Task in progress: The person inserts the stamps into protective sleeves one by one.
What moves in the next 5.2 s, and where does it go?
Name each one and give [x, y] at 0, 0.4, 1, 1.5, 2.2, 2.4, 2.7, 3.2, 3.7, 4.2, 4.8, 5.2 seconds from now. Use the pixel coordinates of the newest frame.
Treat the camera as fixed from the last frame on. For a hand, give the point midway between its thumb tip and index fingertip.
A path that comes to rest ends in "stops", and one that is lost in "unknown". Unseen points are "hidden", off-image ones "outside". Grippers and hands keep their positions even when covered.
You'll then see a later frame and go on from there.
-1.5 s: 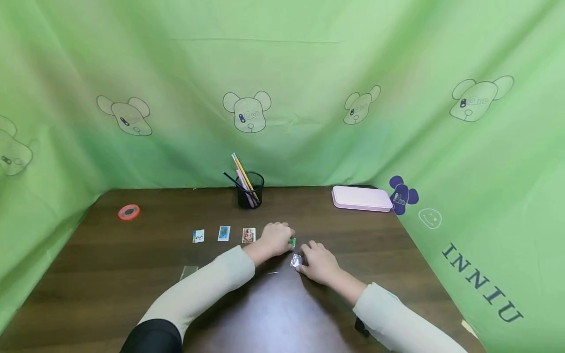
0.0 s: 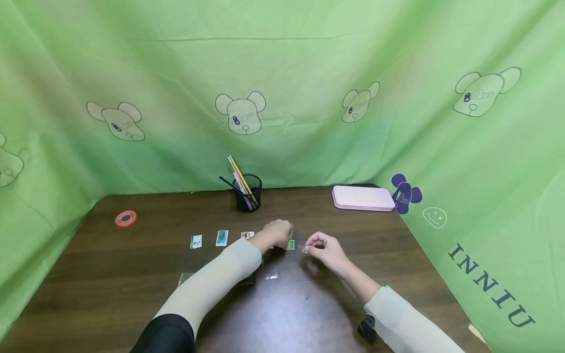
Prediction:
green stamp: [290, 244] [293, 247] [291, 226] [295, 229] [293, 233] [292, 233] [294, 231] [298, 232] [294, 235] [292, 239] [291, 246] [289, 248]
left hand: [292, 247] [294, 247] [296, 227] [300, 232] [298, 235] [297, 234] [300, 233] [302, 234] [299, 238] [298, 243] [295, 250] [293, 252]
right hand: [311, 250] [311, 245] [310, 238] [305, 241] [305, 242] [305, 243] [306, 244] [305, 244] [304, 245] [303, 247] [301, 252] [300, 254]

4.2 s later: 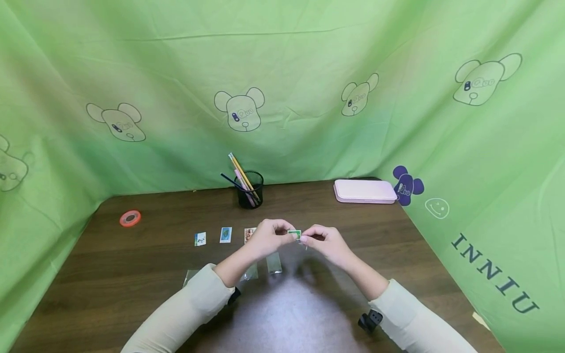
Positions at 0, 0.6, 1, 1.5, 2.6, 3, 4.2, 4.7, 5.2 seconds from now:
green stamp: [295, 234] [294, 241] [292, 243] [296, 243] [294, 239] [296, 241] [304, 247] [312, 243] [312, 243]
small clear plastic sleeve: [301, 240] [300, 245] [299, 247] [299, 246] [298, 241] [298, 243] [304, 247] [312, 244] [312, 244]
left hand: [301, 238] [298, 245] [296, 247] [298, 248] [295, 241] [295, 239] [306, 242] [286, 226] [279, 232]
right hand: [305, 241] [304, 246] [303, 248] [304, 248] [303, 244] [303, 243] [311, 243] [321, 248] [309, 242]

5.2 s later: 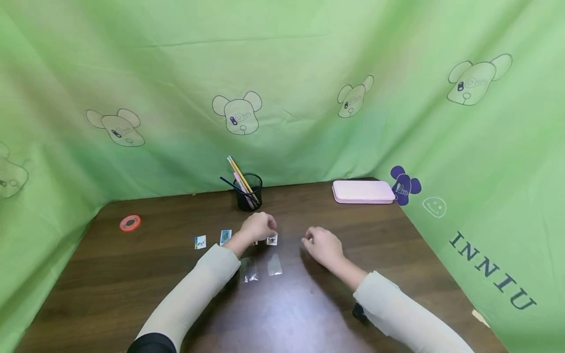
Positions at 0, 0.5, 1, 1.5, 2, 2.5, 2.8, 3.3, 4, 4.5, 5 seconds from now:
white stamp with dark picture: [272, 239] [272, 239] [275, 241] [274, 227] [270, 219] [279, 224] [283, 223] [280, 225] stops
medium clear plastic sleeve: [274, 264] [274, 264] [278, 268] [282, 263] [285, 262] [283, 248] [287, 238] stops
left hand: [279, 234] [277, 240] [277, 241] [281, 232] [279, 222] [287, 226] [291, 223] [289, 225] stops
right hand: [308, 243] [281, 265] [288, 271] [288, 262] [291, 265] [289, 248] [292, 235] stops

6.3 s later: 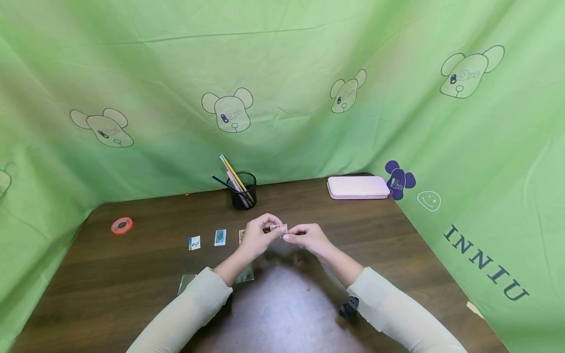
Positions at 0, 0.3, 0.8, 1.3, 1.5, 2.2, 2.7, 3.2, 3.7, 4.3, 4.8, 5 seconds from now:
white stamp with dark picture: [280, 229] [279, 232] [276, 241] [275, 241] [274, 242] [279, 235] [284, 236] [286, 238] [283, 241] [276, 236] [276, 241] [276, 241]
left hand: [286, 229] [286, 233] [282, 244] [280, 246] [280, 247] [277, 234] [282, 237] [283, 240] [280, 244] [273, 230] [266, 224] [251, 228]
right hand: [288, 239] [288, 240] [287, 246] [286, 246] [285, 246] [288, 241] [287, 239] [285, 240] [281, 243] [263, 269] [253, 272] [251, 268]

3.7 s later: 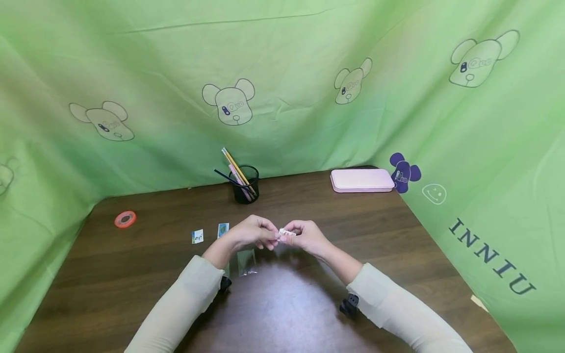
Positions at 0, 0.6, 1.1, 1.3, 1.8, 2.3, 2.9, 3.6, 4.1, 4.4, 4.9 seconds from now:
red-brown picture stamp: [245, 230] [245, 230] [245, 230] [245, 230] [246, 230] [256, 213] [258, 217] [262, 217] [259, 219] stops
large clear plastic sleeve: [247, 263] [247, 263] [247, 263] [247, 263] [245, 261] [265, 239] [271, 238] stops
left hand: [283, 239] [276, 225] [269, 218] [254, 223] [251, 231] [264, 220] [267, 218] [270, 218] [268, 221] stops
right hand: [284, 237] [266, 263] [257, 267] [254, 263] [254, 266] [267, 243] [274, 237] stops

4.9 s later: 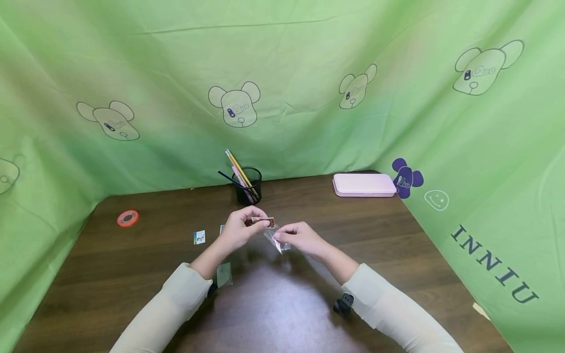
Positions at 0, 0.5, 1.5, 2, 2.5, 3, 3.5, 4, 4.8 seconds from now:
red-brown picture stamp: [263, 222] [263, 229] [264, 239] [264, 240] [263, 240] [264, 241] [262, 242] [264, 239] [274, 233]
left hand: [270, 223] [270, 232] [270, 239] [271, 240] [270, 238] [271, 239] [271, 237] [274, 234] [272, 229]

